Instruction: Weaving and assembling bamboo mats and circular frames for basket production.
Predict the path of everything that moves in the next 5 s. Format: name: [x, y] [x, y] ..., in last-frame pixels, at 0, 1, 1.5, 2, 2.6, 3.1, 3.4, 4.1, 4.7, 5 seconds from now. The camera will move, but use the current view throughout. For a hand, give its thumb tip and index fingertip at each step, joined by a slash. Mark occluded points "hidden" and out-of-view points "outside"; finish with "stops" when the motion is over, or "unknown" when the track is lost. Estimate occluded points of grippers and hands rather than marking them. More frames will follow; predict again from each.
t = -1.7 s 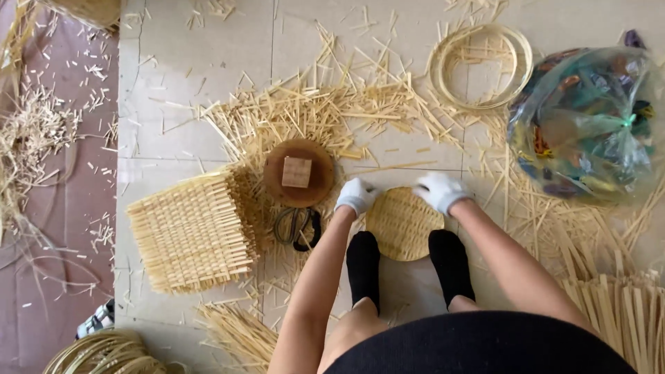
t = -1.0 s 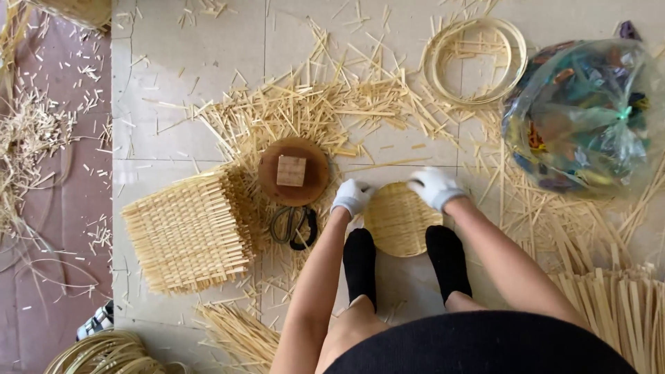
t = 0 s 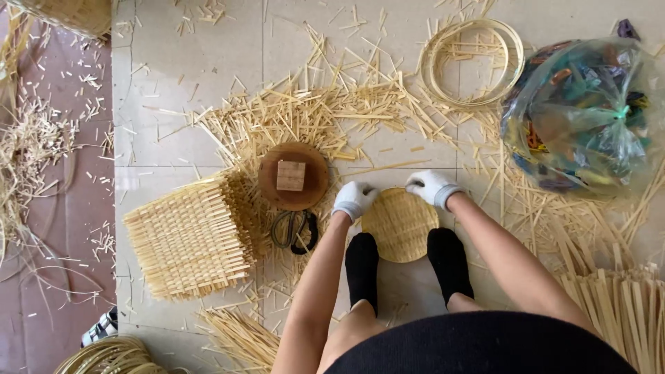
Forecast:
round woven bamboo tray: [400, 224] [402, 212] [408, 202] [409, 209] [411, 210] [412, 216] [411, 216] [410, 217] [408, 219] [419, 192]
long thin bamboo strip: hidden hidden hidden hidden [412, 152] [484, 156] [482, 156] [406, 181] [402, 182] [418, 179]
left hand: [379, 191]/[375, 190] [377, 183]/[376, 182] [373, 184]/[372, 183] [376, 190]/[373, 185] [376, 194]/[376, 186] [377, 202]/[381, 184] stops
right hand: [407, 188]/[408, 184] [405, 176]/[407, 172] [556, 231]/[569, 223] [558, 207]/[563, 197] [475, 152]/[449, 141] [438, 174]/[434, 169] [432, 175]/[431, 171] [419, 186]/[427, 181] [421, 184]/[414, 178] [406, 193]/[413, 179]

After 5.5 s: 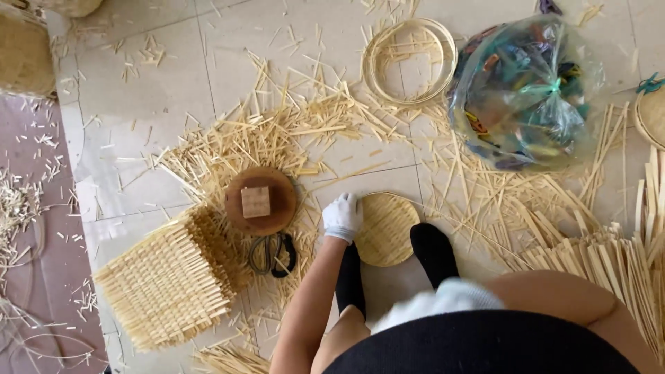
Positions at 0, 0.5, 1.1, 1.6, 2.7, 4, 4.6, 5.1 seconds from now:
plastic bag of colorful clips: [522, 96] [517, 99] [516, 108] [494, 110] [505, 118] stops
bunch of teal, purple and orange clips: hidden hidden hidden hidden hidden [406, 144] [411, 138] [419, 148]
right hand: [412, 185]/[410, 180] [523, 77]/[532, 60] [499, 104]/[508, 109] [523, 47]/[520, 43] [458, 138]/[471, 122] [407, 154]/[423, 124] [426, 143]/[425, 122] [434, 142]/[432, 135]

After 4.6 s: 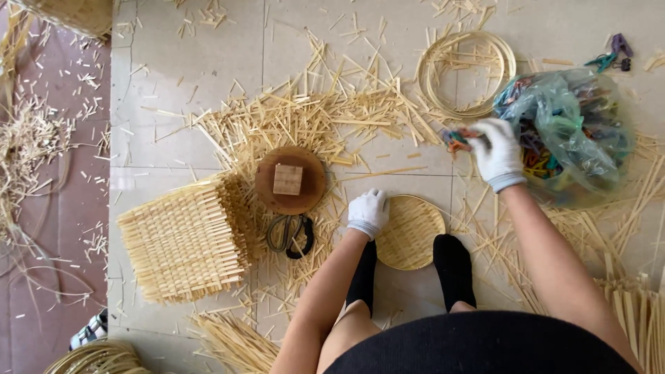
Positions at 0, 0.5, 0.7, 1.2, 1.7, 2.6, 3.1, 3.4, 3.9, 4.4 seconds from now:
bunch of teal, purple and orange clips: [456, 139] [461, 151] [460, 154] [457, 162] stops
red clip: [470, 133] [472, 137] [477, 141] [474, 143] [435, 181] [377, 237] stops
left hand: [387, 199]/[383, 200] [387, 201]/[382, 201] [388, 200]/[383, 201] [389, 201]/[385, 201] [389, 200]/[384, 199] [385, 209]/[376, 204] [379, 210]/[376, 209] [372, 222]/[370, 219] [391, 197]/[399, 189] [375, 225]/[376, 192]
right hand: [470, 147]/[475, 126] [475, 148]/[476, 140] [479, 149]/[488, 133] [483, 148]/[488, 135] [411, 194]/[404, 184] [407, 179]/[408, 179] [422, 188]/[422, 179] [415, 195]/[415, 190] [410, 195]/[408, 191] [423, 194]/[422, 185]

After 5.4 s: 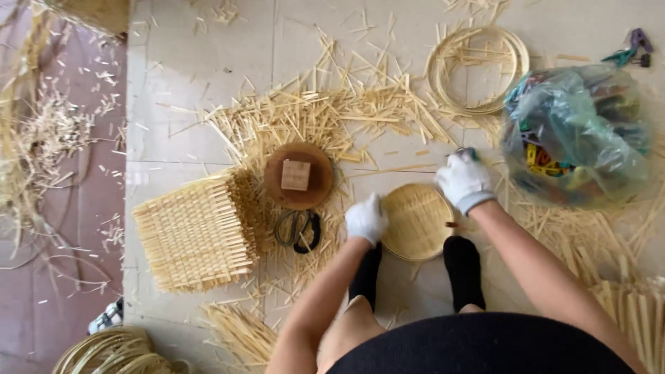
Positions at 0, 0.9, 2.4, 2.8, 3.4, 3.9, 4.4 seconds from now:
red clip: [450, 224] hidden hidden hidden hidden [430, 194] [406, 187]
left hand: [382, 206]/[378, 202] [418, 184]/[423, 178] [390, 200]/[389, 198] [389, 192]/[386, 195] [401, 193]/[391, 197] [395, 196]/[390, 200] [393, 192]/[391, 192]
right hand: [438, 177]/[441, 177] [435, 189]/[434, 180] [416, 189]/[417, 187] [421, 183]/[422, 185] [422, 188]/[422, 191] [427, 197]/[434, 189] [418, 190]/[414, 185]

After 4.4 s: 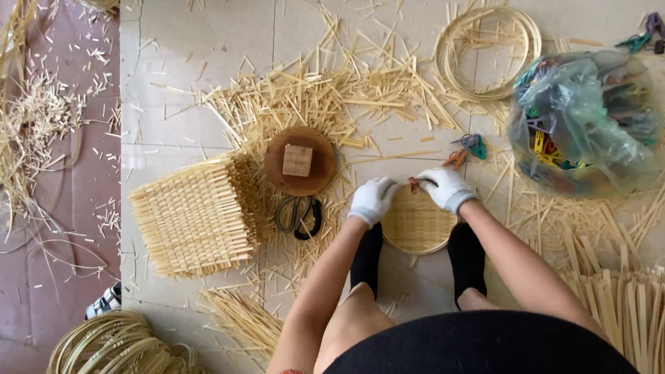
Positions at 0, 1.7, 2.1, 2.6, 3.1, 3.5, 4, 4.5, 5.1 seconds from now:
wooden disc with block handle: [299, 161] [299, 161] [299, 161] [299, 161] [299, 161] [299, 161] [299, 161] [305, 164] [397, 194]
square woven bamboo mat: [191, 218] [179, 224] [311, 212] [360, 211] [386, 197] [393, 206] [118, 202] [198, 218] [198, 218]
square woven bamboo mat: hidden hidden [326, 205] [386, 215] [396, 201] [419, 199] [428, 188] [399, 202] [397, 196]
left hand: [396, 186]/[394, 185] [191, 212]/[190, 206] [337, 224]/[343, 216] [397, 230]/[353, 183] [394, 240]/[376, 179] [389, 227]/[388, 199] [185, 232]/[162, 217] [325, 173]/[293, 137] [406, 209]/[405, 176]
right hand: [422, 183]/[418, 178] [585, 126]/[553, 123] [443, 170]/[413, 182] [393, 205]/[388, 186] [394, 199]/[401, 177] [426, 199]/[433, 166] [478, 183]/[470, 164] [440, 199]/[439, 187] [436, 192]/[437, 187]

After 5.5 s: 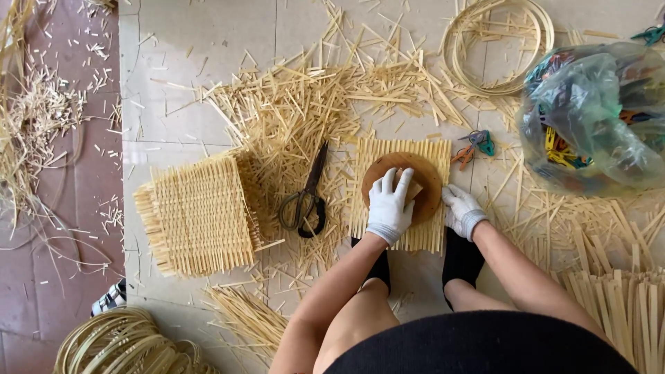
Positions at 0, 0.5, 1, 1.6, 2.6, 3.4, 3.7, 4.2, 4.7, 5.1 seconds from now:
wooden disc with block handle: [401, 189] [405, 191] [415, 163] hidden hidden hidden hidden hidden hidden hidden
square woven bamboo mat: [401, 193] [402, 195] [425, 153] [411, 185] [410, 179] [411, 178] [408, 185] [414, 180] [411, 173] [409, 177]
left hand: [411, 203]/[410, 168] [410, 204]/[408, 169] [347, 181]/[335, 163] [391, 214]/[403, 193] [364, 227]/[363, 234] [310, 307]/[304, 312] [389, 191]/[392, 162] [398, 171]/[389, 135] [395, 164]/[390, 133] [392, 164]/[389, 138]
right hand: [442, 190]/[441, 184] [447, 181]/[440, 179] [441, 179]/[439, 164] [448, 196]/[422, 197] [407, 224]/[398, 149] [403, 225]/[398, 147] [406, 229]/[394, 156] [423, 193]/[434, 128] [421, 189]/[431, 133] [417, 193]/[428, 141]

